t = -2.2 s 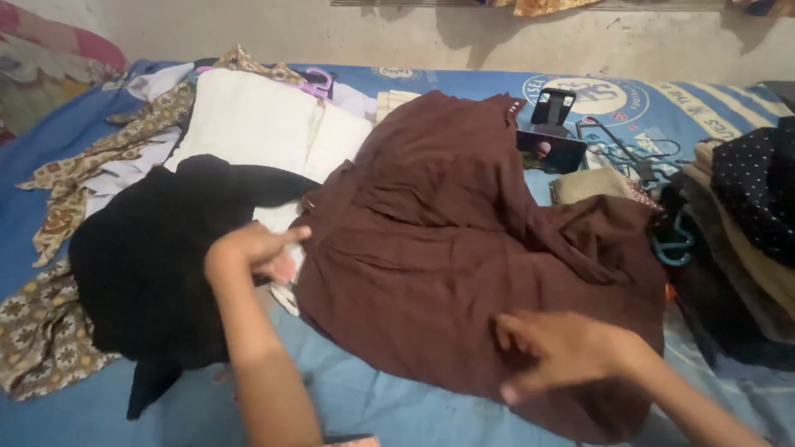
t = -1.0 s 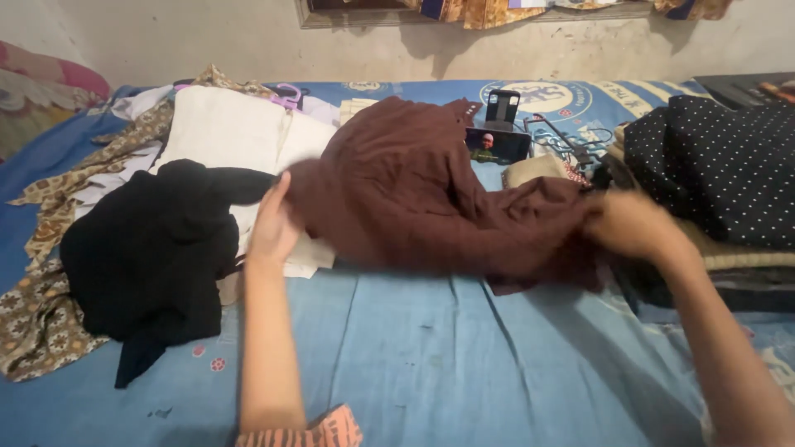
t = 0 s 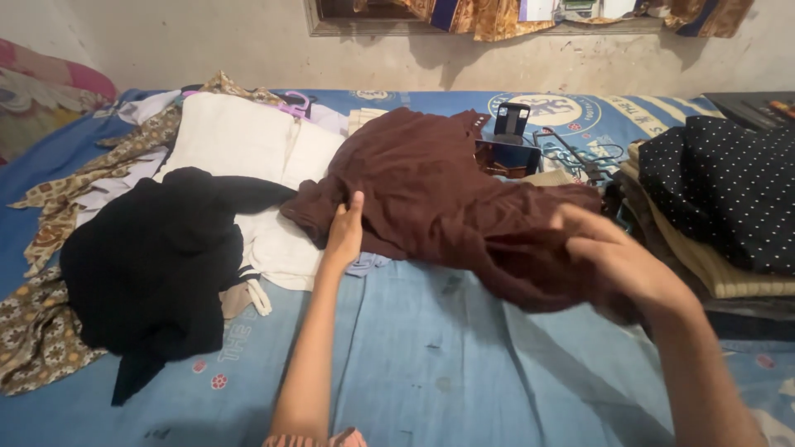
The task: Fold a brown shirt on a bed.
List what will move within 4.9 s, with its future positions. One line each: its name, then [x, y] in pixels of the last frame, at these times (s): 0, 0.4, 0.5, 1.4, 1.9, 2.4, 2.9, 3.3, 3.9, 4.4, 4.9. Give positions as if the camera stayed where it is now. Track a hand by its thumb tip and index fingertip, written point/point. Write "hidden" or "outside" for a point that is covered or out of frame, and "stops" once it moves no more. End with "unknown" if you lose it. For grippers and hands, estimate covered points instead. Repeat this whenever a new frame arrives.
brown shirt: [435, 211] [418, 223] [417, 222] [416, 226] [426, 284] [439, 297] [431, 282] [422, 277] [433, 273] [439, 257] [442, 239]
left hand: [357, 196]/[348, 201] [346, 207]/[318, 181] [346, 220]/[320, 188] [299, 196]/[278, 169] [193, 303]/[192, 273] [442, 244]/[440, 225] [468, 282]/[464, 245] [517, 213]/[523, 168] [531, 226]/[520, 168] [388, 155]/[374, 134] [365, 135]/[350, 139]
right hand: [570, 251]/[551, 236] [511, 276]/[509, 266] [546, 229]/[550, 215] [604, 208]/[614, 193] [658, 411]/[624, 375] [578, 271]/[568, 248] [523, 283]/[535, 250] [575, 193]/[574, 184] [620, 167]/[608, 164] [590, 140]/[595, 136] [619, 111]/[622, 121]

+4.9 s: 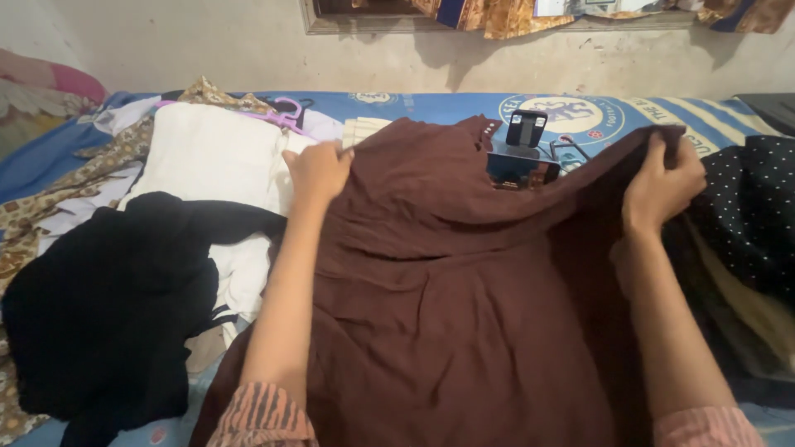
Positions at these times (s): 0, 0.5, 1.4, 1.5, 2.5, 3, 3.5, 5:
brown shirt: [441, 279] [447, 273] [444, 296] [441, 298] [433, 321] [442, 311] [443, 313] [447, 320]
orange spray bottle: [655, 346] [655, 346] [655, 346] [655, 346] hidden hidden hidden [655, 310]
left hand: [351, 157]/[335, 160] [294, 141]/[295, 136] [377, 173]/[372, 147] [465, 233]/[472, 226] outside unknown
right hand: [659, 134]/[661, 146] [627, 160]/[638, 156] [614, 207]/[618, 196] [621, 223]/[629, 221] [624, 241]/[641, 237] [661, 278]/[674, 272] [656, 350]/[661, 325] [671, 352]/[707, 351]

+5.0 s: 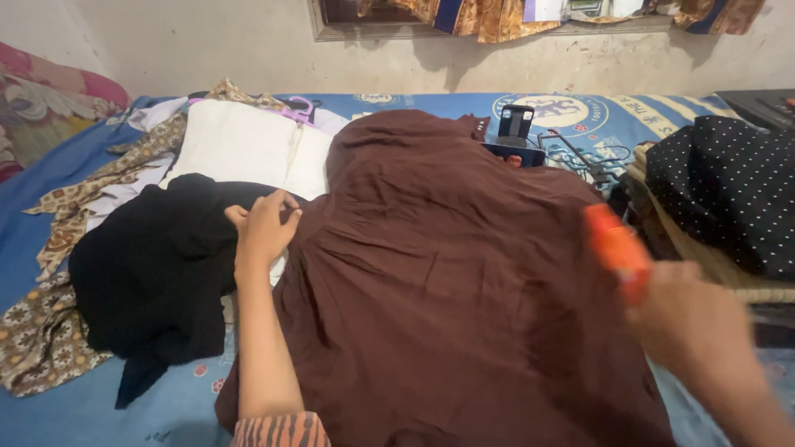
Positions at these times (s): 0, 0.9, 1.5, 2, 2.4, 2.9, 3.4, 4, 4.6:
orange spray bottle: [620, 255] [554, 294] [470, 246] [508, 175] [646, 231] [739, 367] [616, 294] [697, 337] [685, 268]
left hand: [298, 213]/[292, 210] [286, 212]/[288, 209] [298, 219]/[290, 226] [291, 210]/[291, 221] [290, 210]/[290, 221] [293, 214]/[287, 224] [295, 214]/[289, 225] [296, 217]/[289, 231] [295, 211]/[293, 224]
right hand: [634, 291]/[665, 290] [535, 285]/[522, 258] [454, 252]/[435, 210] [492, 170]/[503, 128] [621, 215]/[638, 175] [701, 350]/[705, 293] [590, 282]/[601, 238] [676, 307]/[698, 348] [528, 300]/[566, 331]

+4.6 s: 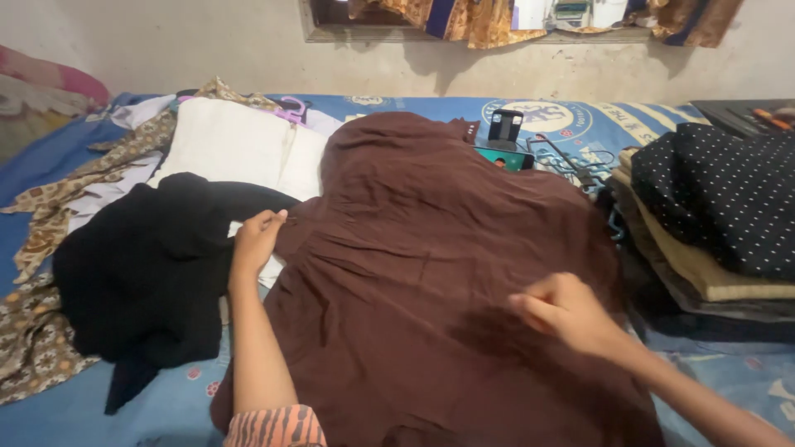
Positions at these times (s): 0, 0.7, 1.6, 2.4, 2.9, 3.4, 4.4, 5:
brown shirt: [437, 283] [436, 280] [442, 278] [437, 281] [439, 279] [441, 278] [443, 274] [448, 246]
orange spray bottle: [657, 265] [638, 181] [591, 218] [619, 289] [646, 354] stops
left hand: [283, 211]/[280, 223] [266, 202]/[284, 225] [318, 186]/[307, 189] [283, 237]/[272, 262] [291, 248]/[280, 265] [377, 286]/[358, 278] [271, 388]/[316, 343] [309, 195]/[330, 190]
right hand: [516, 298]/[551, 326] [561, 120]/[585, 145] [562, 172]/[579, 182] [619, 309]/[637, 304] outside/[379, 446] [443, 443]/[416, 423] [637, 403]/[593, 384] [624, 290]/[605, 293]

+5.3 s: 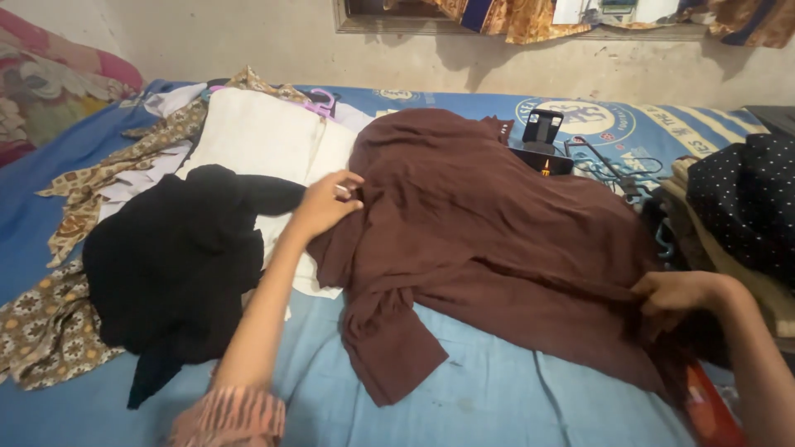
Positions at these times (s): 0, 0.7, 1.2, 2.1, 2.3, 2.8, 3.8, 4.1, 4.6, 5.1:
orange spray bottle: [709, 407] [709, 407] [709, 407] [709, 407] [709, 407] [709, 407] [709, 407] [709, 407] [721, 400] [757, 396]
left hand: [359, 210]/[358, 189] [304, 270]/[328, 250] [332, 256]/[324, 253] [337, 244]/[315, 225] [332, 249]/[321, 239] [379, 260]/[359, 223] [464, 247]/[471, 235] [568, 325]/[584, 307] [581, 366]/[595, 316] [584, 370]/[606, 323]
right hand: [645, 320]/[626, 318] [377, 234]/[406, 217] [409, 186]/[428, 163] [404, 195]/[419, 179] [409, 192]/[423, 179] [465, 215]/[470, 202] [654, 301]/[652, 285] [688, 363]/[701, 351] [665, 384]/[653, 335] [708, 389]/[726, 376]

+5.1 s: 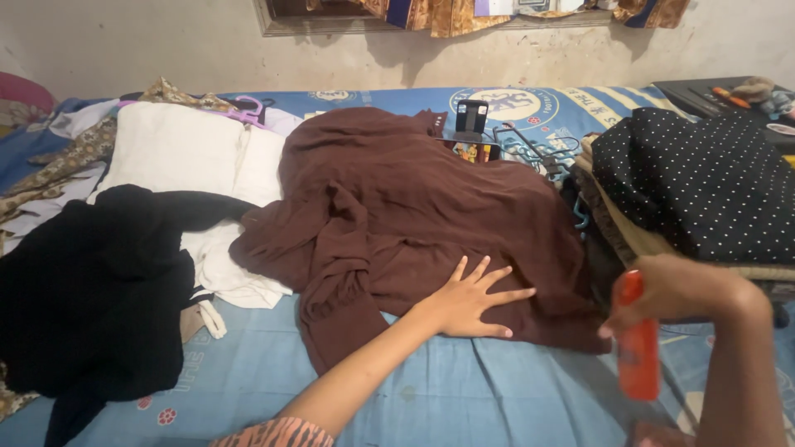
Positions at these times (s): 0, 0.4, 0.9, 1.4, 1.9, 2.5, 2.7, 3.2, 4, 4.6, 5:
orange spray bottle: [636, 338] [524, 376] stops
left hand: [510, 338]/[527, 292] [473, 278]/[490, 258] [454, 271]/[463, 252] [412, 240]/[420, 231] [392, 228]/[387, 219] [391, 219]/[392, 214] [389, 221]/[396, 207] [477, 284]/[486, 262] [483, 307]/[483, 255] [486, 306]/[485, 255] [385, 230]/[375, 228]
right hand: [603, 338]/[620, 325] [497, 313]/[493, 308] [568, 263]/[568, 249] [498, 264]/[494, 257] [497, 267]/[495, 255] [529, 251]/[528, 242] [529, 250]/[531, 244] [575, 256]/[558, 241] [486, 296]/[494, 252] [524, 295]/[547, 252] [522, 289]/[533, 251]

